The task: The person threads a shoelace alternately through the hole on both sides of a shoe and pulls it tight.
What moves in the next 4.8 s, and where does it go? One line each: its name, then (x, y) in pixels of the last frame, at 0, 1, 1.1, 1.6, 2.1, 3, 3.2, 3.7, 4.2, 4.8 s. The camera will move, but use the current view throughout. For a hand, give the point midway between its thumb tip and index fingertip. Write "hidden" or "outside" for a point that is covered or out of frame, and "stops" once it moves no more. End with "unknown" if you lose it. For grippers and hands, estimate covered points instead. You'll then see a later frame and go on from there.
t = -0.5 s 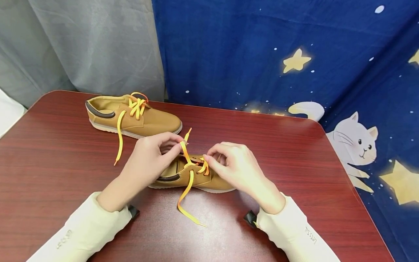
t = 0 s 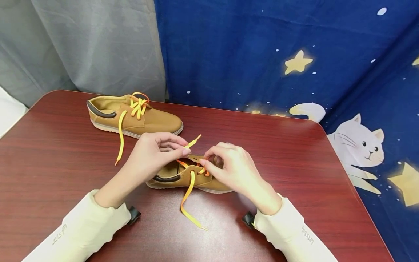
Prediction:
left hand: (185, 150) (186, 161) (186, 161) (183, 164) (183, 164) (186, 162) (184, 158) stops
right hand: (199, 162) (192, 158) (193, 158) (194, 156) (194, 156) (193, 154) (194, 153) (197, 149) (194, 150) (205, 141)

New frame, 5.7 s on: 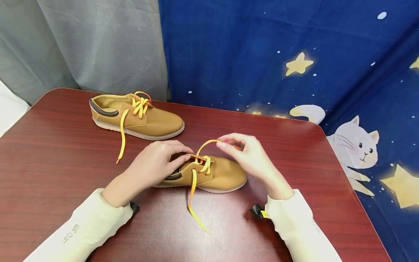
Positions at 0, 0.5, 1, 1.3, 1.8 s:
tan leather shoe: (198, 175) (198, 175) (199, 173) (208, 169) hidden
yellow-orange shoelace: (198, 167) (198, 169) (199, 168) (208, 164) hidden
left hand: (187, 156) (184, 173) (182, 171) (190, 166) unknown
right hand: (214, 144) (200, 173) (203, 173) (210, 171) unknown

